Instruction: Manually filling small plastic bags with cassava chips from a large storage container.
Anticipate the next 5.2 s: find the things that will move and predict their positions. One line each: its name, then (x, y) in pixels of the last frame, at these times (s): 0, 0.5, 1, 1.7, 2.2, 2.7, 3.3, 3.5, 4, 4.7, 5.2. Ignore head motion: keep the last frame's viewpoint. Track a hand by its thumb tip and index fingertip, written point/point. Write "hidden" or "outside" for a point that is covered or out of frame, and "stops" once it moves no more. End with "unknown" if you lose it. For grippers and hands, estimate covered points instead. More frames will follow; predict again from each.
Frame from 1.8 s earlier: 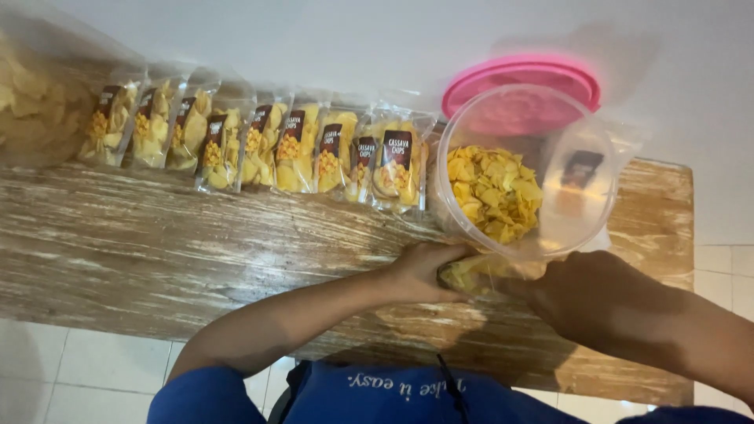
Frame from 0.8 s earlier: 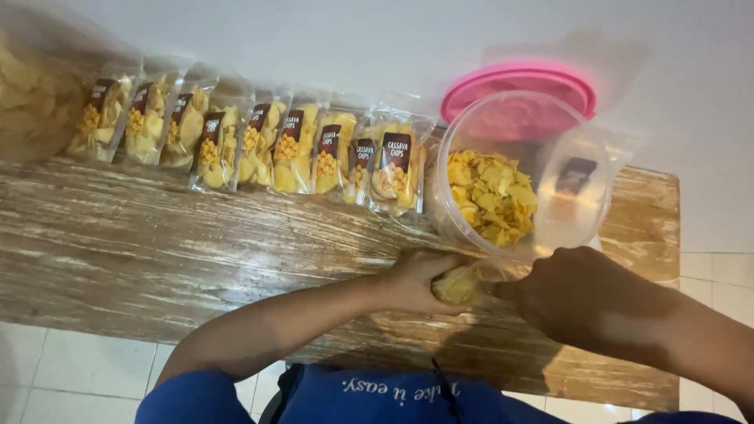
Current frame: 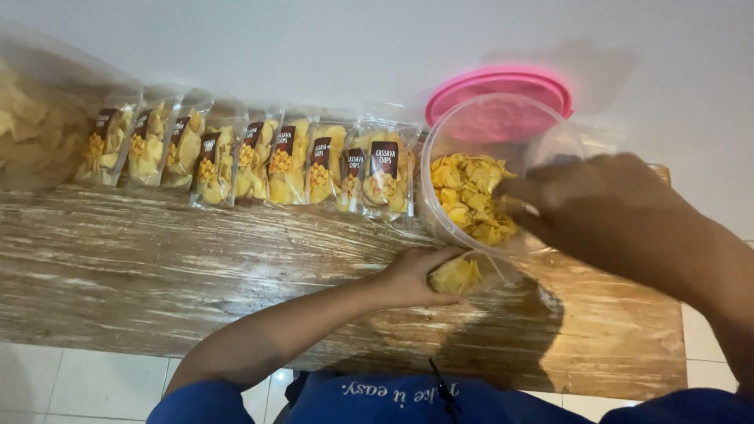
clear pouch of cassava chips: (464, 274) (466, 275) (466, 279) (476, 288) (473, 304) (476, 306) (477, 305) (477, 304) (475, 301) (478, 292) (477, 287)
left hand: (460, 303)/(471, 252) (458, 305)/(470, 256) (460, 303)/(470, 259) (462, 310)/(484, 265) (455, 319)/(484, 279) (459, 320)/(484, 278) (459, 319)/(481, 278) (460, 318)/(482, 275) (461, 318)/(484, 276) (462, 313)/(481, 269) (463, 315)/(479, 266)
right hand: (531, 207)/(535, 212) (479, 203)/(443, 166) (513, 222)/(487, 211) (508, 235)/(489, 250) (498, 225)/(487, 242) (483, 215)/(485, 232) (481, 219)/(481, 233) (483, 219)/(474, 227) (490, 217)/(483, 225) (475, 228)/(458, 231) (489, 224)/(479, 230)

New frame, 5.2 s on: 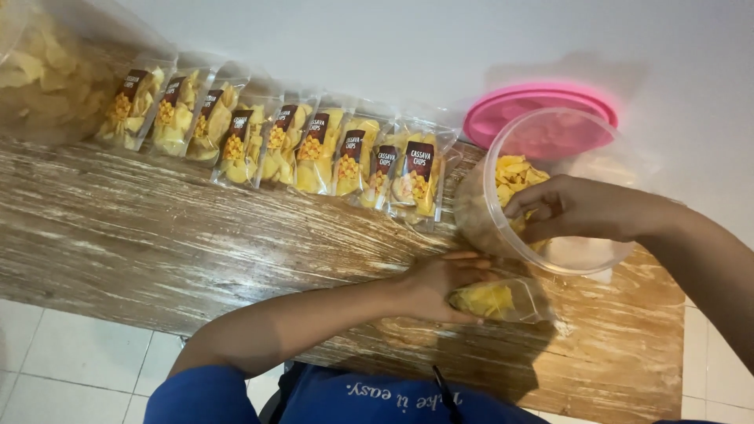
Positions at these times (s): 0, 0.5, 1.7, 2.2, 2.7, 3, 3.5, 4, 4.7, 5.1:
clear pouch of cassava chips: (495, 299) (494, 294) (484, 281) (475, 280) (477, 281) (477, 281) (481, 283) (491, 283) (482, 306) (480, 269)
handful of yellow cassava chips: (525, 220) (550, 222) (519, 280) hidden hidden hidden hidden hidden hidden hidden
left hand: (479, 325)/(498, 278) (480, 323)/(496, 275) (476, 305)/(490, 262) (476, 309)/(488, 269) (476, 309)/(484, 274) (475, 309)/(485, 272) (474, 308)/(485, 272) (476, 306)/(488, 272) (473, 327)/(490, 290) (483, 303)/(481, 252)
right hand: (520, 238)/(509, 243) (560, 233)/(537, 221) (530, 286)/(509, 281) (546, 292)/(490, 288) (572, 298)/(491, 293) (584, 300)/(491, 294) (584, 313)/(502, 279) (562, 293)/(532, 268) (536, 342)/(530, 303) (527, 321)/(534, 297)

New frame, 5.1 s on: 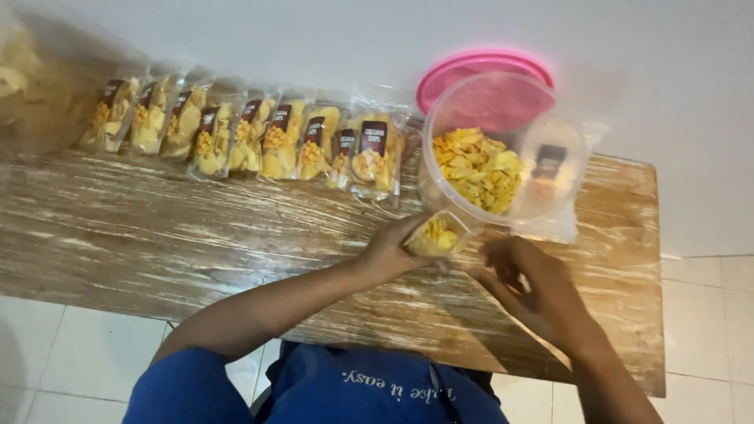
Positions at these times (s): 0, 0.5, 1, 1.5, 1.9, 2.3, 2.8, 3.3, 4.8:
clear pouch of cassava chips: (438, 236) (450, 250) (442, 233) (444, 240) (438, 247) (433, 255) (437, 253) (432, 245) (411, 321)
left hand: (443, 268)/(438, 219) (444, 281)/(455, 234) (411, 250)/(412, 240) (415, 252)/(411, 249) (418, 254)/(412, 250) (417, 255)/(415, 248) (414, 255)/(407, 247) (405, 254)/(401, 258) (432, 298)/(441, 287)
right hand: (477, 275)/(483, 252) (457, 264)/(459, 251) (464, 259)/(462, 254) (453, 266)/(455, 262) (457, 268)/(457, 267) (456, 269)/(459, 267) (456, 276)/(451, 258) (459, 263)/(450, 251) (448, 295)/(436, 294)

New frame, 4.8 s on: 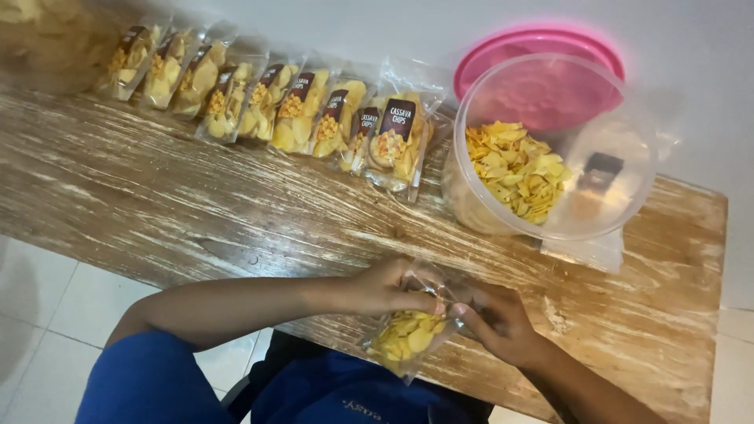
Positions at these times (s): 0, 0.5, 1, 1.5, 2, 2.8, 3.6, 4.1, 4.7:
clear pouch of cassava chips: (411, 330) (407, 328) (406, 328) (407, 325) (409, 318) (409, 319) (407, 321) (407, 322) (409, 314)
left hand: (439, 308)/(451, 296) (443, 302)/(448, 298) (444, 298)/(438, 304) (441, 295)/(449, 291) (440, 279)/(443, 276) (440, 279)/(448, 274) (443, 279)/(441, 277) (442, 279)/(439, 281) (439, 266)/(435, 269)
right hand: (459, 307)/(445, 304) (455, 306)/(454, 313) (453, 311)/(450, 317) (453, 305)/(459, 315) (452, 299)/(456, 307) (452, 299)/(453, 302) stops

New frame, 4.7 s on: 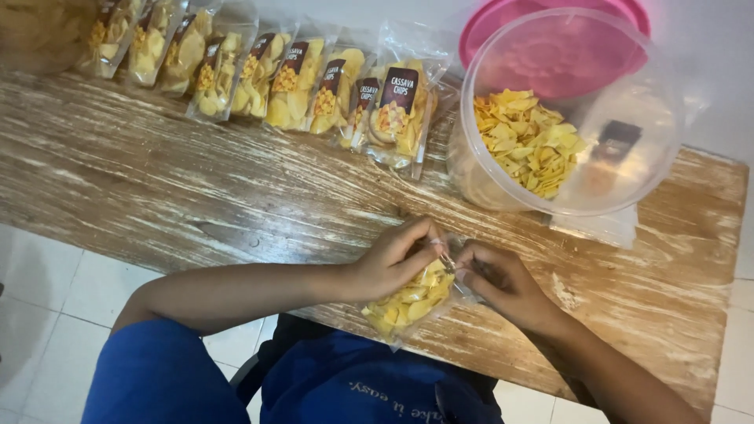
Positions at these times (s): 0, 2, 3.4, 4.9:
clear pouch of cassava chips: (412, 296) (320, 109) (334, 103) (334, 103)
empty clear labeled pouch: (611, 158) hidden outside (473, 276)
left hand: (442, 246)/(438, 249) (295, 7)/(299, 14) (469, 272)/(469, 270) (456, 288)/(446, 282)
right hand: (456, 275)/(452, 278) (411, 3)/(392, 2) (737, 222)/(736, 230) (441, 288)/(436, 276)

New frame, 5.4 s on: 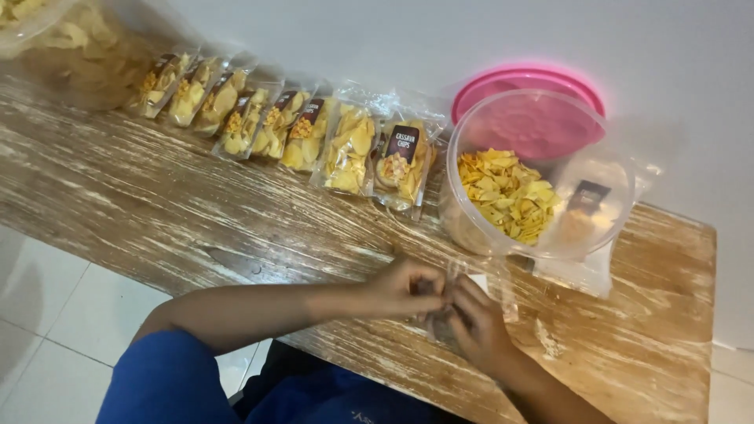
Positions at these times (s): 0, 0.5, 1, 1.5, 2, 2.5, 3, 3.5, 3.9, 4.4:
empty clear labeled pouch: (474, 297) (484, 290) (482, 290) (477, 281) (473, 275) (456, 273) (449, 262) (457, 269) (445, 255) (441, 291)
left hand: (446, 305)/(433, 308) (446, 313)/(430, 313) (447, 321)/(438, 319) (448, 313)/(444, 312) (447, 311)/(447, 310) (444, 308)/(442, 312) (443, 306)/(444, 307) (445, 307)/(439, 312) (436, 320)/(443, 295) (417, 251)/(422, 250)
right hand: (446, 309)/(437, 306) (449, 310)/(448, 315) (445, 318)/(444, 327) (443, 313)/(447, 307) (440, 311)/(450, 313) (451, 305)/(446, 310) (463, 300)/(455, 307) (455, 306)/(451, 280) (434, 311)/(428, 281) (455, 303)/(448, 301)

